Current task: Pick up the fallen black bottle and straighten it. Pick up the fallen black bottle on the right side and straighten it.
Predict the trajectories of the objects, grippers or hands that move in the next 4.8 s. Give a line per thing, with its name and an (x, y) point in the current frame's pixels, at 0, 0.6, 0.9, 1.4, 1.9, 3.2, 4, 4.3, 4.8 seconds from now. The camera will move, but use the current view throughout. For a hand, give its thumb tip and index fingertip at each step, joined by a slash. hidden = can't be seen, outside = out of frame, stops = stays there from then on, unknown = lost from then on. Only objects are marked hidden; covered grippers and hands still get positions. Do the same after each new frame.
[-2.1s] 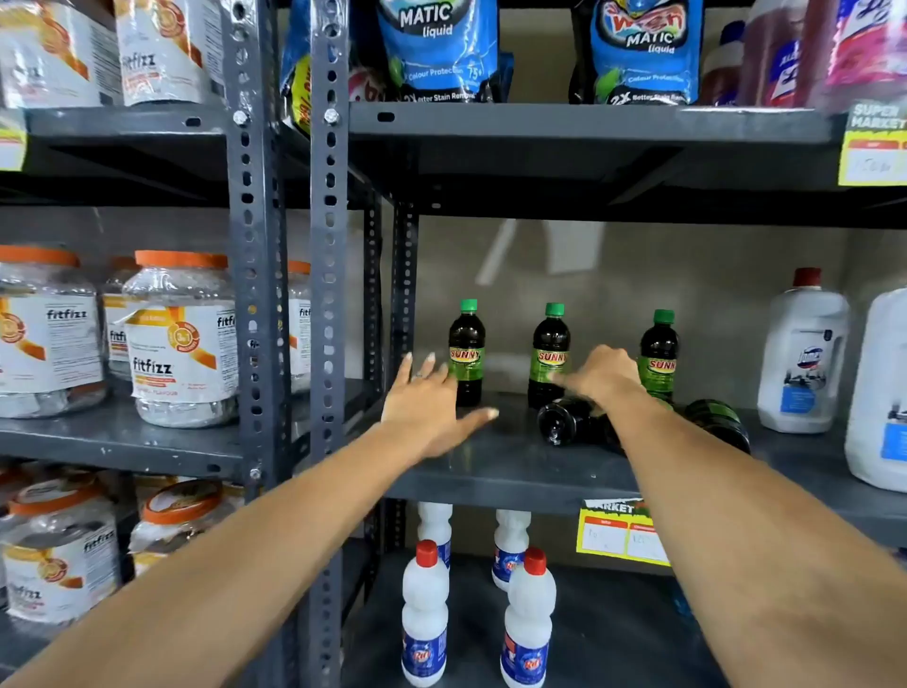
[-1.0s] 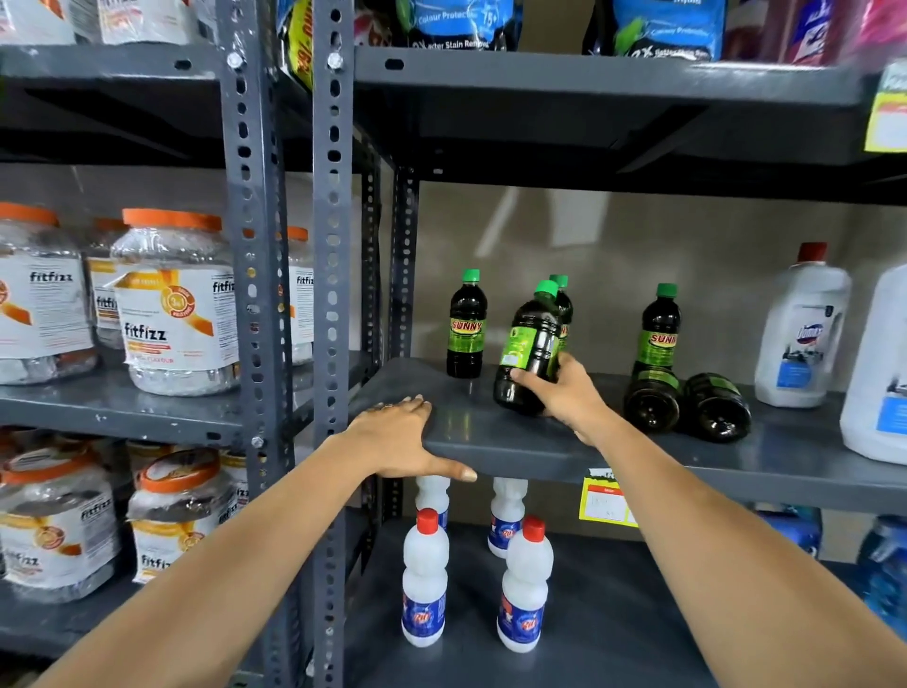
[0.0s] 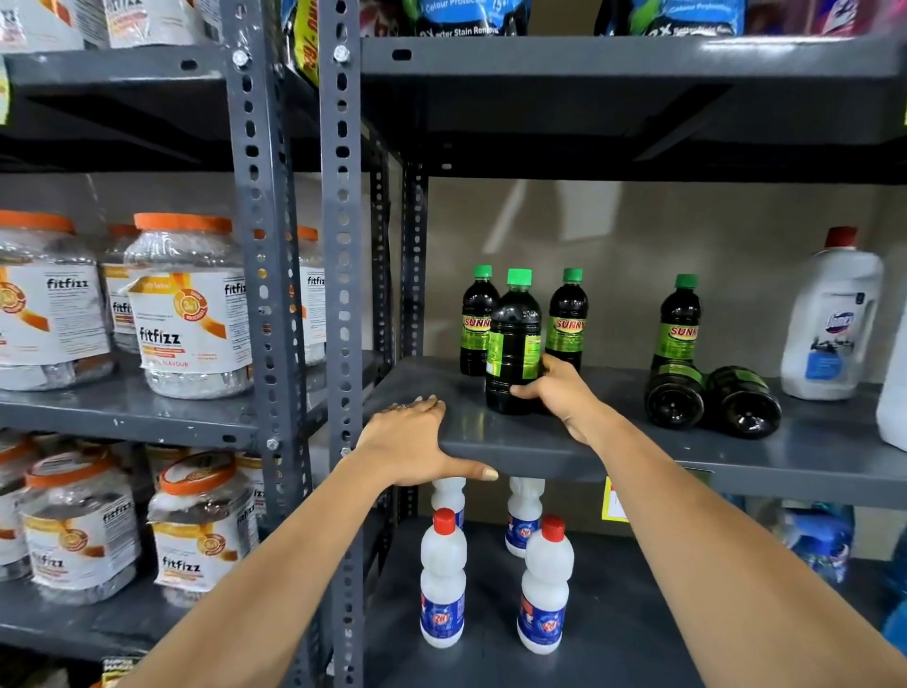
black bottle with green cap: (514, 343) (512, 342) (503, 342) (497, 343) (491, 342) stops
black bottle with green cap: (675, 394) (675, 394) (675, 394) (675, 394) (675, 394) (692, 396) (654, 350) (613, 346) (605, 347)
left hand: (492, 473)/(443, 400) (492, 473)/(451, 403) (493, 472)/(450, 403) (493, 472)/(450, 407) (493, 471)/(450, 408) (618, 465)/(552, 419) (600, 489)/(564, 407) (600, 497)/(561, 407) (606, 479)/(555, 404)
right hand: (508, 396)/(513, 361) (505, 397)/(515, 357) (505, 398)/(521, 353) (502, 398)/(513, 356) (493, 404)/(511, 360) (651, 366)/(682, 366) (620, 362)/(624, 363) (590, 388)/(599, 354) (588, 392)/(599, 364)

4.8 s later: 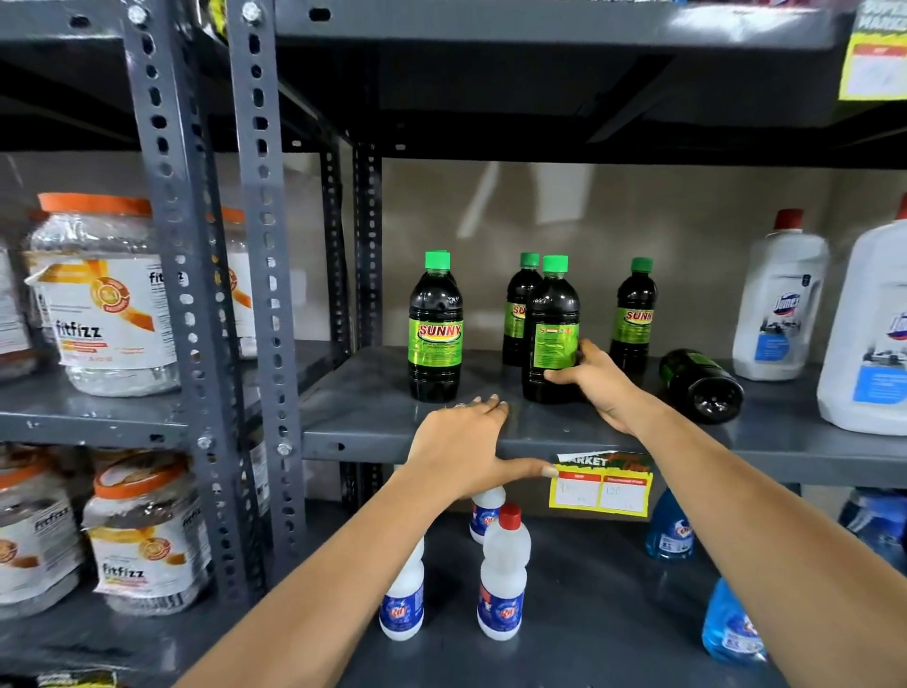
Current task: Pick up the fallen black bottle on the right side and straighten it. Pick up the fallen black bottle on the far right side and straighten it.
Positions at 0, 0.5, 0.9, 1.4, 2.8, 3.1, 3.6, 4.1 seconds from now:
black bottle with green cap: (700, 384) (700, 384) (700, 384) (700, 384) (694, 382) (674, 340) (670, 334) (667, 333)
left hand: (551, 466)/(505, 391) (548, 447)/(501, 398) (547, 447)/(501, 398) (547, 448)/(500, 397) (694, 467)/(622, 418) (697, 470)/(624, 414) (696, 469)/(621, 413) (694, 468)/(620, 393)
right hand: (540, 378)/(553, 349) (536, 382)/(551, 347) (542, 386)/(548, 347) (530, 386)/(549, 349) (674, 360)/(695, 370) (651, 345)/(688, 342) (651, 366)/(685, 335) (666, 371)/(683, 341)

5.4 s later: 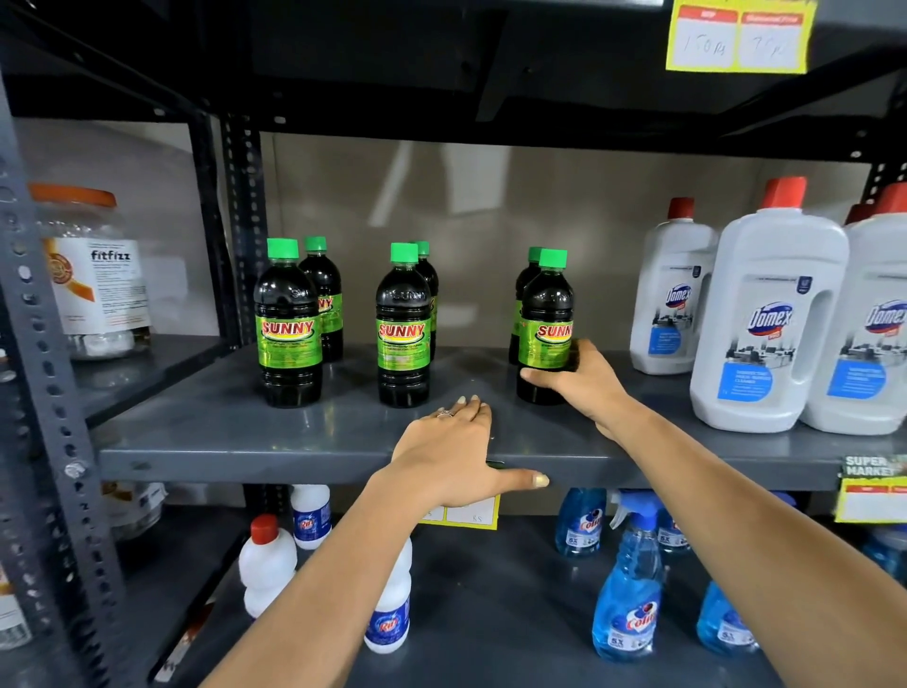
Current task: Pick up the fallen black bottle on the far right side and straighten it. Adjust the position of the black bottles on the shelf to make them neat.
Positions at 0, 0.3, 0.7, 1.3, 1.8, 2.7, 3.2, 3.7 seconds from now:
black bottle with green cap: (546, 329) (546, 330) (547, 328) (547, 329) (563, 335) stops
left hand: (545, 476)/(488, 394) (544, 476)/(488, 395) (540, 474)/(490, 400) (428, 385)/(385, 356) (442, 397)/(415, 372) (357, 418)/(333, 403) (230, 450)/(213, 406) (237, 460)/(209, 403)
right hand: (524, 371)/(553, 345) (527, 378)/(550, 346) (524, 377)/(548, 346) (524, 374)/(547, 349) (538, 388)/(555, 363) (511, 346)/(550, 296) (256, 360)/(314, 332) (246, 371)/(297, 349)

